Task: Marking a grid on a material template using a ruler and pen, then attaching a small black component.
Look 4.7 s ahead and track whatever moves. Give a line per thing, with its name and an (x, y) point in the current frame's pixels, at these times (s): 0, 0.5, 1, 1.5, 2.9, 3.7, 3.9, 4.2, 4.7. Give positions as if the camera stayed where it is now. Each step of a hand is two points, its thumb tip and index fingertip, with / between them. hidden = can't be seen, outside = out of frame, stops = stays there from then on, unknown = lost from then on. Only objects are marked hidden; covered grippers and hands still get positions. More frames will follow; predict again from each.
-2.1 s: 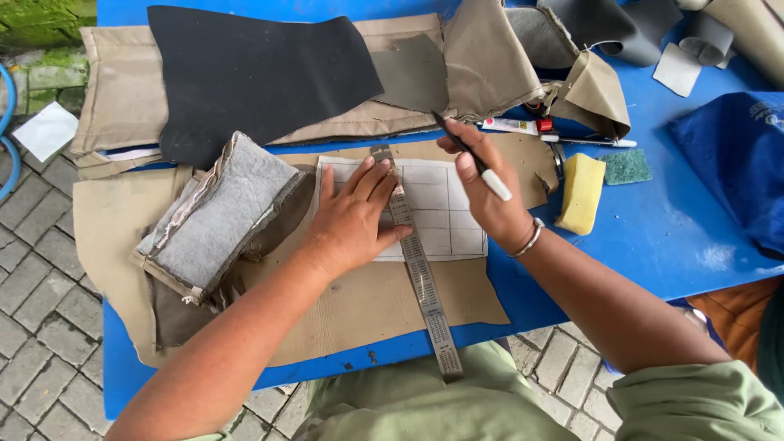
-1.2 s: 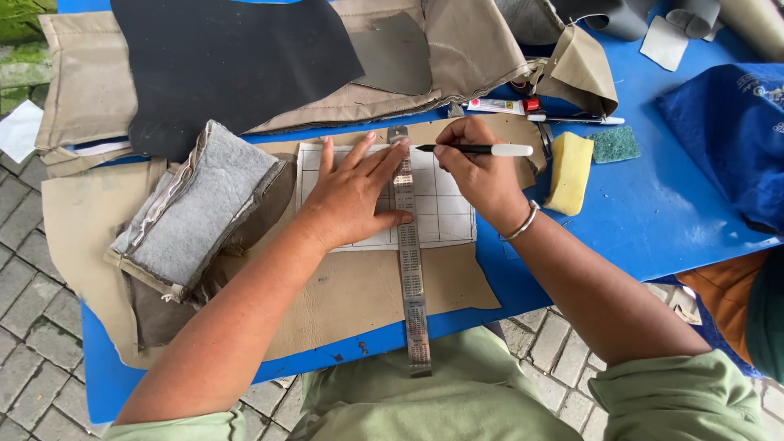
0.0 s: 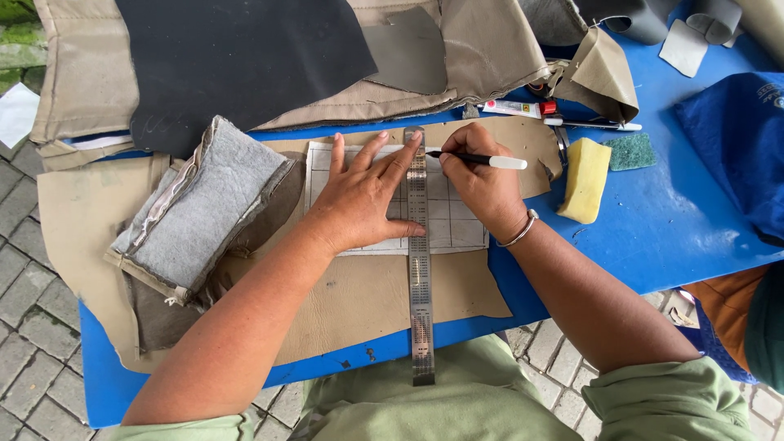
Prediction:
steel ruler: (419, 255) (418, 256) (419, 254) (418, 254) (457, 247) stops
black pen with white cap: (477, 159) (476, 157) (469, 195) (473, 247) (537, 169) (521, 176) (520, 175) (517, 178) (509, 184)
left hand: (427, 237)/(416, 135) (425, 237)/(415, 135) (424, 236)/(417, 137) (431, 233)/(416, 134) (472, 234)/(453, 160) (460, 232)/(454, 160) stops
right hand: (448, 154)/(445, 149) (446, 155)/(443, 150) (439, 196)/(439, 188) (446, 245)/(441, 241) (510, 159)/(507, 150) (495, 170)/(492, 161) (495, 169)/(492, 160) (495, 171)/(491, 161) (487, 175)/(487, 166)

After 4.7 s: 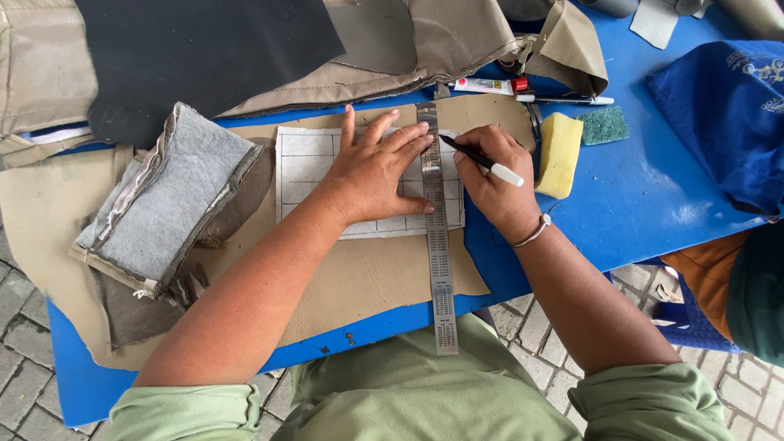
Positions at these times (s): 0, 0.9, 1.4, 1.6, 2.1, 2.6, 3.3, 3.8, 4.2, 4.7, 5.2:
steel ruler: (437, 229) (437, 228) (453, 198) (464, 199) (421, 230) (383, 235) (379, 234) stops
black pen with white cap: (481, 159) (500, 253) (490, 252) (513, 249) (463, 253) (431, 255) (410, 133) (403, 141) (401, 141) (395, 169) (420, 235)
white gridded template: (370, 181) (370, 181) (370, 181) (373, 186) (387, 177) stops
grey felt-lined fabric panel: (168, 197) (168, 197) (162, 197) (154, 219) (163, 215) stops
left hand: (435, 212)/(427, 140) (434, 209)/(427, 140) (343, 184)/(316, 126) (321, 228)/(306, 175) (366, 269)/(354, 228) (375, 225)/(362, 170) (373, 240)/(358, 176) stops
right hand: (459, 152)/(458, 141) (468, 243)/(465, 235) (478, 266)/(481, 220) (496, 258)/(499, 218) (439, 257)/(439, 225) (413, 245)/(405, 228) (386, 130)/(381, 126) (381, 137)/(376, 128) (379, 137)/(374, 129) (373, 166)/(372, 157) (394, 231)/(392, 228)

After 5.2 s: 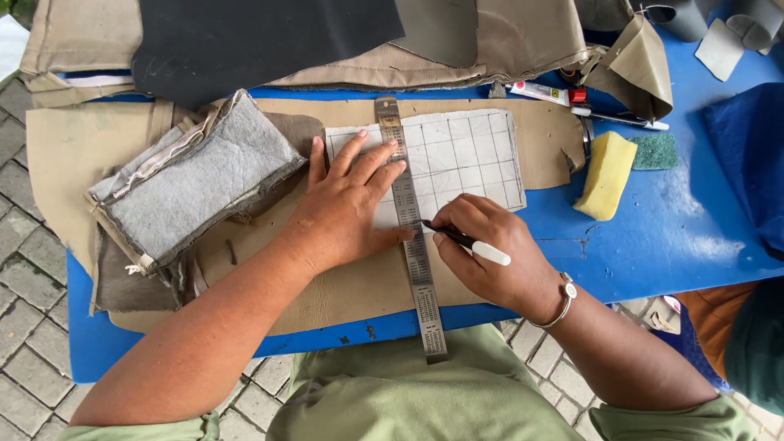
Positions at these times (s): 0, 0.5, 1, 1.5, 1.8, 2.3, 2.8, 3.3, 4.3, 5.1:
steel ruler: (412, 230) (399, 237) (362, 243) (361, 242) (362, 243) (363, 242) (362, 239) (363, 237) (416, 203) (447, 143)
black pen with white cap: (466, 240) (473, 195) (452, 164) (404, 151) (400, 153) (395, 155) (398, 220) (408, 275) (453, 239) (481, 133)
left hand: (408, 240)/(401, 168) (398, 242)/(383, 171) (355, 244)/(342, 174) (360, 243)/(347, 172) (361, 243)/(347, 172) (362, 244)/(347, 172) (362, 244)/(348, 174) (361, 243)/(348, 173) (356, 215)/(345, 156) (374, 244)/(388, 229)
right hand: (439, 232)/(437, 228) (444, 183)/(442, 170) (425, 155)/(418, 136) (380, 147)/(375, 135) (378, 149)/(372, 139) (376, 150)/(371, 138) (377, 215)/(376, 202) (383, 268)/(380, 256) (457, 255)/(444, 219) (485, 142)/(467, 118)

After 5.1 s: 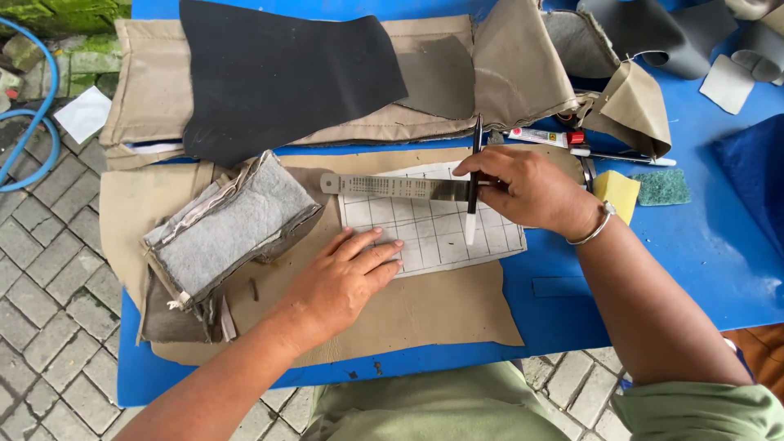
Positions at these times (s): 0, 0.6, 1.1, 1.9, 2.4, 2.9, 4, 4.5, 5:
steel ruler: (443, 190) (441, 190) (440, 187) (432, 190) (432, 189) (432, 191) (436, 190) (441, 205) (440, 210)
black pen with white cap: (474, 180) (464, 180) (544, 133) (456, 123) (397, 153) (393, 160) (558, 138) (532, 184) (528, 178)
left hand: (380, 282)/(394, 268) (440, 259)/(421, 199) (447, 257)/(421, 197) (447, 257)/(420, 201) (444, 258)/(421, 203) (444, 256)/(421, 207) (442, 258)/(417, 203) (439, 260)/(424, 215) (442, 270)/(423, 222)
right hand: (478, 188)/(460, 168) (470, 186)/(449, 169) (513, 139)/(496, 118) (427, 133)/(418, 131) (376, 171)/(371, 164) (369, 178)/(364, 170) (532, 152)/(525, 146) (508, 175)/(497, 167) (498, 169)/(488, 157)

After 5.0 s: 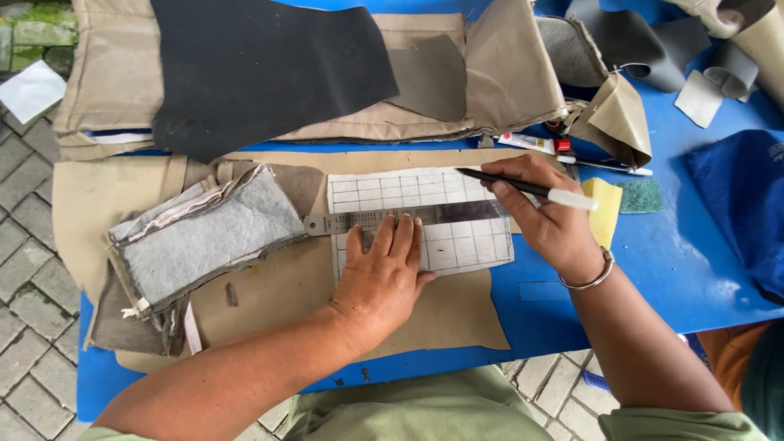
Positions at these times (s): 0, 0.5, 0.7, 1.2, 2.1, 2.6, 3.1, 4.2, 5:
steel ruler: (432, 214) (428, 214) (427, 214) (428, 214) (427, 214) (427, 215) (433, 214) (425, 246) (423, 242)
black pen with white cap: (527, 187) (398, 177) (388, 180) (385, 184) (388, 184) (438, 180) (546, 174) (525, 238) (530, 239)
left hand: (433, 275)/(415, 226) (445, 291)/(415, 227) (441, 294)/(416, 230) (443, 292)/(415, 234) (441, 293)/(416, 235) (441, 290)/(414, 227) (444, 290)/(414, 229) (439, 325)/(412, 257) (450, 312)/(413, 252)
right hand: (497, 177)/(487, 164) (373, 188)/(365, 180) (365, 193)/(358, 186) (361, 195)/(354, 191) (363, 197)/(357, 189) (413, 197)/(407, 188) (516, 184)/(509, 179) (516, 248)/(501, 224) (529, 237)/(505, 224)

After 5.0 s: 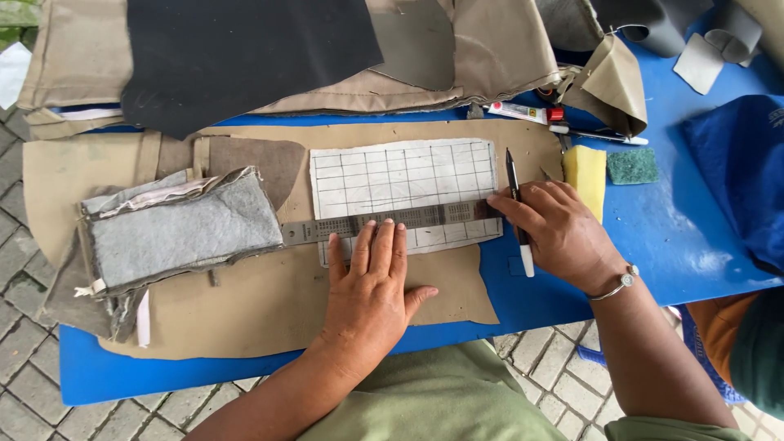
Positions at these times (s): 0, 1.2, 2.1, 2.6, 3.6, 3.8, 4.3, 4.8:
steel ruler: (410, 218) (410, 219) (407, 220) (407, 227) (406, 244) stops
black pen with white cap: (519, 212) (372, 188) (516, 177) (589, 176) (530, 231) (518, 223) (379, 223) (404, 224)
left hand: (438, 288)/(399, 228) (434, 288)/(408, 233) (439, 285)/(409, 230) (440, 296)/(407, 237) (438, 312)/(406, 253) (439, 312)/(406, 255) (439, 313)/(399, 252) (436, 313)/(400, 251)
right hand: (519, 211)/(494, 197) (352, 197)/(343, 192) (494, 187)/(484, 186) (560, 172)/(550, 152) (520, 233)/(507, 214) (494, 223)/(474, 198) (360, 227)/(349, 226) (382, 230)/(372, 228)

